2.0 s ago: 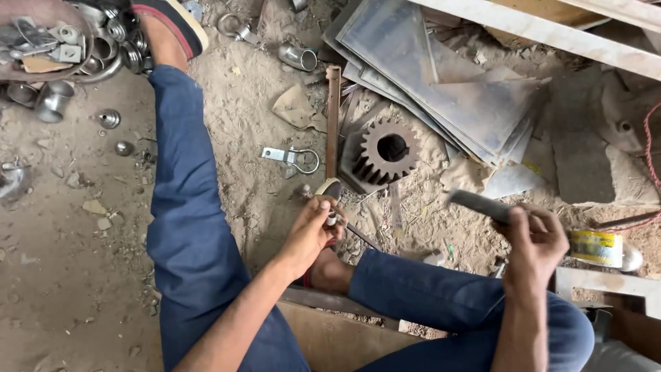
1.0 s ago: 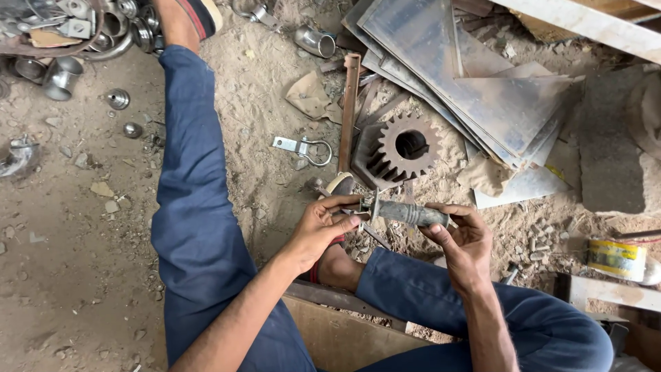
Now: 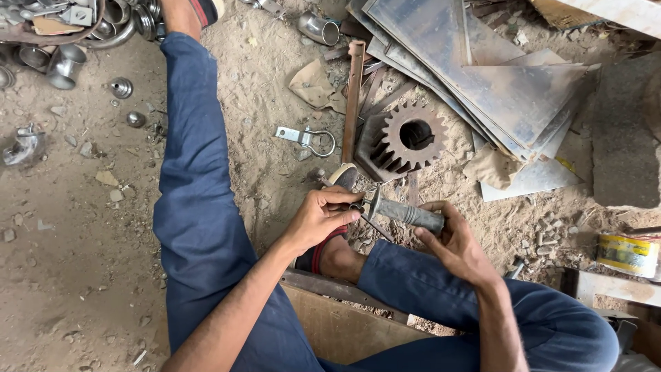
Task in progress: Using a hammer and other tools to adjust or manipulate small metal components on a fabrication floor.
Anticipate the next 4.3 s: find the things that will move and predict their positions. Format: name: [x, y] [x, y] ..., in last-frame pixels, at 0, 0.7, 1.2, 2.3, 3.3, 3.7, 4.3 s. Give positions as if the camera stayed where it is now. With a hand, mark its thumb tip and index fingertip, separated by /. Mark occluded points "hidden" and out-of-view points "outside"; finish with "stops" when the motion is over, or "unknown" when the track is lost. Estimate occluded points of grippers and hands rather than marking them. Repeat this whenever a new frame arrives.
grey flanged tool handle: [405, 213] [403, 216] [397, 216] [394, 219] [387, 227] [382, 219] [381, 229]
left hand: [356, 217]/[362, 197] [356, 218]/[362, 201] [352, 205]/[357, 197] [349, 207]/[354, 199] stops
right hand: [424, 230]/[424, 218] [414, 233]/[420, 220] [402, 233]/[408, 215] [401, 230]/[408, 220] [389, 238]/[397, 221] [394, 225]/[392, 212] [381, 244]/[391, 218]

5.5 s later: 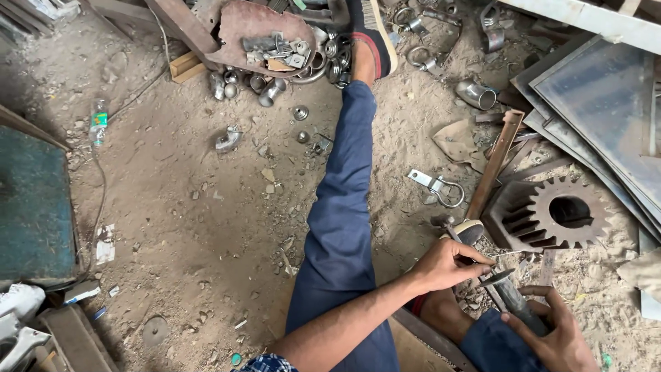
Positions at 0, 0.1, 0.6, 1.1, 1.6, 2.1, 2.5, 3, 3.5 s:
grey flanged tool handle: [516, 302] [519, 302] [524, 296] [526, 291] [527, 296] [525, 299] [526, 302] [538, 306] [543, 314]
small metal clip: [487, 271] [488, 271] [489, 265] [486, 264] [487, 265] [488, 272] [484, 275] [456, 257] [463, 255]
left hand: [485, 272]/[489, 265] [485, 273]/[488, 266] [484, 270]/[488, 260] [484, 264]/[489, 258] [485, 267]/[492, 258] [487, 271]/[496, 264] [490, 275]/[499, 267] [484, 268]/[497, 261] [490, 269]/[502, 257]
right hand: [504, 314]/[523, 294] [506, 316]/[525, 291] [511, 306]/[532, 290] [517, 303]/[536, 282] [519, 307]/[536, 287] [514, 313]/[536, 295] [522, 312]/[535, 298] [559, 307]/[540, 315] [562, 310]/[534, 315]

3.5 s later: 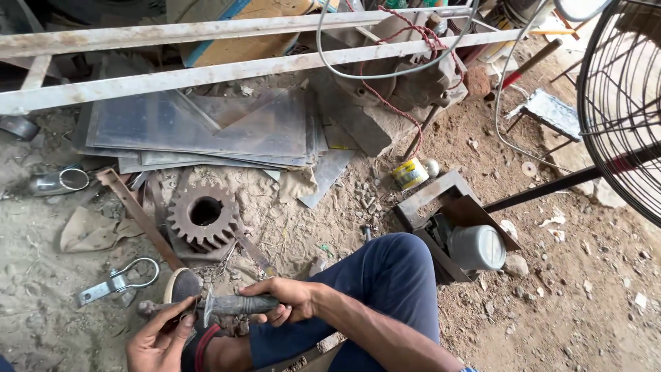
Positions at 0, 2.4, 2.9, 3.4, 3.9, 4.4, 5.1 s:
grey flanged tool handle: [238, 305] hidden [246, 282] [217, 306] [230, 300] [278, 304] [224, 294]
round ridged steel cap: hidden hidden outside [161, 308] [168, 311] [216, 322] [176, 295]
small metal clip: [195, 308] [99, 326] stops
left hand: [190, 318]/[187, 301] outside outside [173, 321]/[159, 293] [189, 328]/[169, 288] [238, 340]/[224, 300] [182, 301]/[181, 283]

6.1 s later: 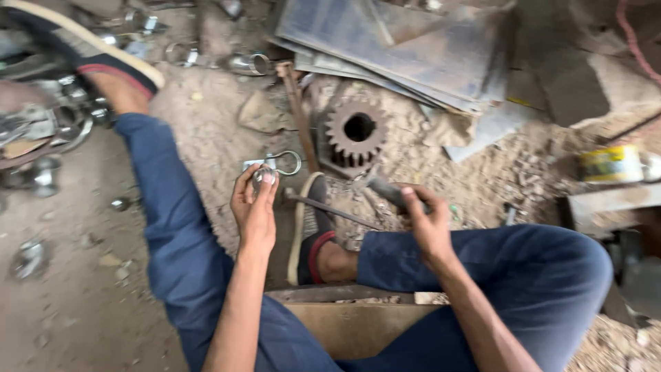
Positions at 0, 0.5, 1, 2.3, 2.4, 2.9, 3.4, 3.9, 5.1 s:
grey flanged tool handle: [390, 192] [387, 200] [387, 201] [395, 198] [394, 197] [390, 196] [375, 212] [383, 204] [380, 208]
steel ring latch with flat plate: [273, 162] [273, 162] [273, 162] [274, 174] [274, 172] [250, 189] [310, 195] [322, 192] [323, 201]
round ridged steel cap: [264, 177] [263, 194] [251, 200] [276, 208] stops
left hand: [275, 183]/[264, 169] [272, 191]/[258, 183] [245, 194]/[237, 190] [278, 183]/[270, 165] [280, 184]/[270, 167] [267, 185]/[252, 184] [317, 203]/[311, 177] [332, 204]/[309, 182] [334, 211]/[316, 184]
right hand: [405, 192]/[396, 190] [399, 199]/[392, 192] [400, 198]/[393, 193] [405, 195]/[396, 191] [405, 196]/[396, 190] [401, 197]/[392, 190] [382, 219]/[384, 203] [398, 196]/[392, 198] [391, 203]/[388, 202]

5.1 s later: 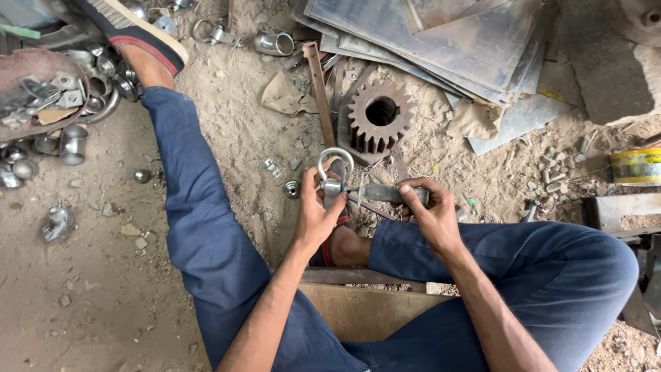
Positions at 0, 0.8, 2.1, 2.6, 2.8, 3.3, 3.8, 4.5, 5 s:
grey flanged tool handle: [390, 193] [371, 199] [433, 187] [417, 194] stops
steel ring latch with flat plate: [334, 184] [327, 194] [315, 218] [339, 221] [332, 225] [336, 227] [337, 228] [353, 223] [354, 217]
left hand: [344, 194]/[327, 167] [345, 199]/[330, 183] [296, 197]/[313, 200] [322, 199]/[336, 199] [314, 201]/[330, 200] [314, 202]/[334, 205] [320, 204]/[336, 202] [338, 214]/[346, 211] [360, 208]/[345, 196]
right hand: [402, 190]/[400, 189] [395, 193]/[395, 189] [413, 204]/[418, 185] [350, 234]/[347, 222] [350, 239]/[347, 225] [352, 239]/[350, 228] [349, 244]/[351, 236] [365, 245]/[361, 236] [373, 228]/[372, 222]

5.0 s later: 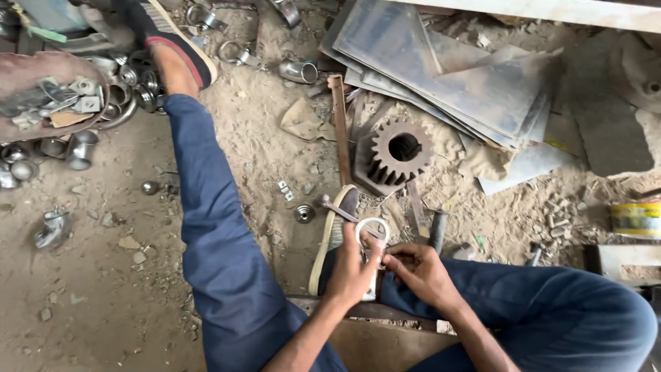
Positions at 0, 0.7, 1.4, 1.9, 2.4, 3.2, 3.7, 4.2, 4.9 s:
steel ring latch with flat plate: [371, 251] [364, 259] [342, 229] [324, 229] [325, 227] [324, 216] [323, 218] [310, 228] [310, 228]
small open-ended wrench: hidden hidden outside hidden hidden hidden [348, 261] [334, 255] [332, 258]
left hand: [381, 243]/[365, 230] [361, 236]/[365, 232] [342, 229]/[351, 230] [312, 222]/[329, 219] [317, 231]/[320, 218] [325, 217]/[325, 200] [316, 221]/[321, 215] [296, 220]/[317, 222] [302, 224]/[314, 224]
right hand: [388, 264]/[386, 257] [391, 247]/[391, 239] [431, 244]/[444, 234] [575, 354]/[566, 355] [541, 303]/[538, 307] [477, 235]/[464, 231] [356, 254]/[349, 244] [333, 262]/[332, 245] [340, 264]/[338, 248]

